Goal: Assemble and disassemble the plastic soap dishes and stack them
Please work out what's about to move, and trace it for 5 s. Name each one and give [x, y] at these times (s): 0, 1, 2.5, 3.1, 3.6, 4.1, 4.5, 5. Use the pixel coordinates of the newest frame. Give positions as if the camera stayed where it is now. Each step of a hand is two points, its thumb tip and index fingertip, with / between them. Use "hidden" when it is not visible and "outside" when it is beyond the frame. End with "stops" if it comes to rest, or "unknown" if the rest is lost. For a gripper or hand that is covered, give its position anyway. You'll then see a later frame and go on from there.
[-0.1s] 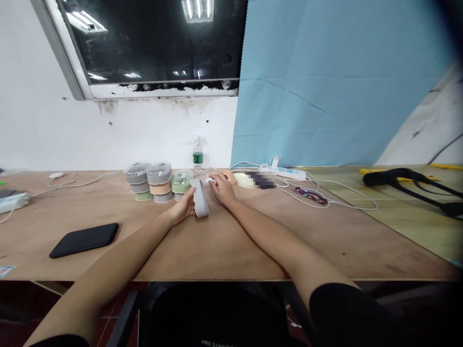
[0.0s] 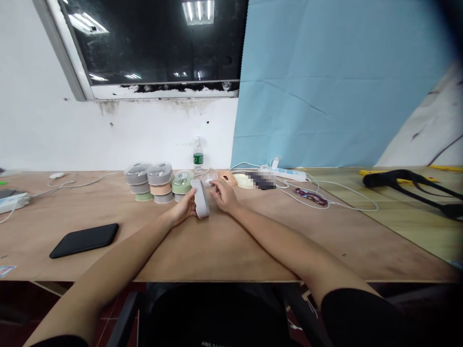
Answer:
gray soap dish tray: [202, 199] [204, 184] [225, 174] stops
left hand: [194, 188]/[207, 194] [187, 185]/[198, 185] [193, 188]/[203, 191] stops
right hand: [210, 193]/[208, 183] [221, 193]/[212, 184] [233, 181]/[233, 175] [231, 178]/[231, 178] [232, 179]/[231, 178] [231, 180]/[231, 171] [205, 228]/[197, 210] [209, 209]/[202, 200]

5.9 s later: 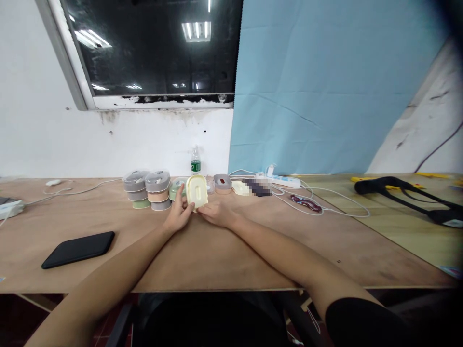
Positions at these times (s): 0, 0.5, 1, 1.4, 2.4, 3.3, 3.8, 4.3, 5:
cream soap dish base: [197, 193] [200, 189] [194, 189] [214, 173] [241, 183] stops
left hand: [196, 203]/[182, 184] [196, 202]/[185, 184] [196, 201]/[193, 191] [203, 218]/[203, 196] [203, 220]/[206, 211] stops
right hand: [200, 213]/[198, 213] [205, 207]/[202, 204] [205, 208]/[204, 204] [221, 188]/[223, 185] [251, 190]/[248, 186] [244, 186]/[248, 186] [244, 186]/[246, 193] [240, 191]/[242, 190] [244, 190]/[241, 185]

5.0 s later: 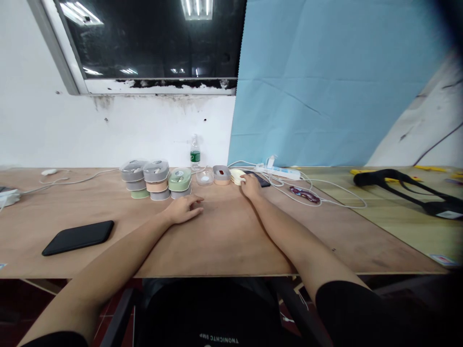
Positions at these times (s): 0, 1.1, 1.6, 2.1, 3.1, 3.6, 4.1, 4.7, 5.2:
clear plastic soap dish lid: [179, 175] [193, 182] [203, 197] [199, 189] [201, 180] [204, 175] stops
green soap dish tray: [179, 181] [195, 189] [205, 202] [203, 205] [203, 205] [204, 205] [203, 204] [203, 202] [195, 183]
cream soap dish base: hidden [196, 198] [206, 210] [204, 214] [204, 214] [206, 213] [205, 213] [206, 209] [199, 189]
left hand: [201, 210]/[204, 201] [191, 201]/[196, 186] [203, 216]/[203, 196] [196, 198]/[195, 186] [196, 195]/[194, 184] [200, 203]/[201, 199] [200, 204]/[201, 200] [204, 218]/[203, 196] [195, 195]/[194, 185]
right hand: [243, 181]/[241, 177] [229, 180]/[226, 179] [214, 193]/[214, 193] [217, 186]/[211, 182] [214, 184]/[213, 185] [206, 180]/[206, 177] [213, 180]/[211, 176] [213, 181]/[211, 172] [209, 182]/[207, 177]

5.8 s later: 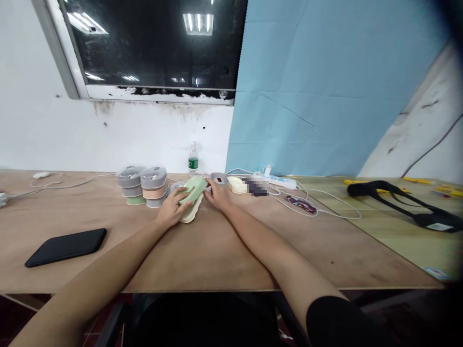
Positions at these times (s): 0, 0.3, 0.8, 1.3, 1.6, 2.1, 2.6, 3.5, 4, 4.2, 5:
green soap dish tray: [193, 191] [197, 194] [221, 173] stops
cream soap dish base: [192, 209] [192, 219] [193, 218] [193, 218] [194, 218] [197, 219] [194, 204] [245, 172] [238, 181] stops
clear plastic soap dish lid: [177, 186] [177, 186] [177, 186] [177, 186] [177, 186] [177, 186] [177, 186] [177, 186] [185, 193] stops
gray soap dish tray: [176, 190] [176, 190] [176, 190] [176, 190] [176, 190] [176, 190] [176, 190] [176, 190] [186, 197] stops
left hand: [189, 201]/[192, 194] [190, 203]/[194, 199] [196, 212]/[198, 205] [198, 214]/[198, 211] [199, 215]/[199, 211] [199, 234]/[203, 215] [196, 210]/[198, 201] [187, 210]/[185, 195] [190, 206]/[189, 199] [189, 208]/[186, 194] [190, 211]/[188, 194]
right hand: [204, 191]/[205, 179] [210, 189]/[206, 181] [227, 181]/[236, 174] unknown

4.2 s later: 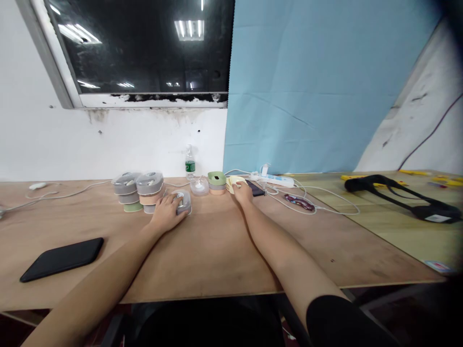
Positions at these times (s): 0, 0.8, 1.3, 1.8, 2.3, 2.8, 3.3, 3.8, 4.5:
clear plastic soap dish lid: [182, 199] [183, 200] [184, 200] [184, 199] [184, 200] [186, 203] [180, 193] [191, 180] [197, 185]
left hand: [186, 212]/[183, 198] [188, 215]/[186, 198] [188, 216]/[186, 198] [188, 217]/[185, 198] [188, 217]/[186, 199] [191, 215]/[185, 202] [180, 197]/[174, 183] [191, 211]/[186, 194] [192, 218]/[187, 204]
right hand: [234, 185]/[236, 183] [235, 188]/[234, 185] [236, 187]/[238, 184] [245, 180]/[246, 184] [240, 184]/[242, 182] [208, 191]/[207, 185] [182, 211]/[181, 201] [198, 192]/[193, 188] [202, 192]/[199, 183]

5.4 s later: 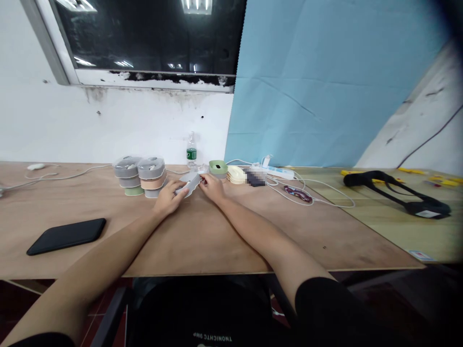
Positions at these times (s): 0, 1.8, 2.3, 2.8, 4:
cream soap dish base: [193, 190] hidden [252, 160] [257, 156] [236, 169]
left hand: [186, 189]/[187, 184] [179, 181]/[183, 190] [180, 183]/[186, 188] [182, 184]/[186, 188] [187, 191]/[191, 193]

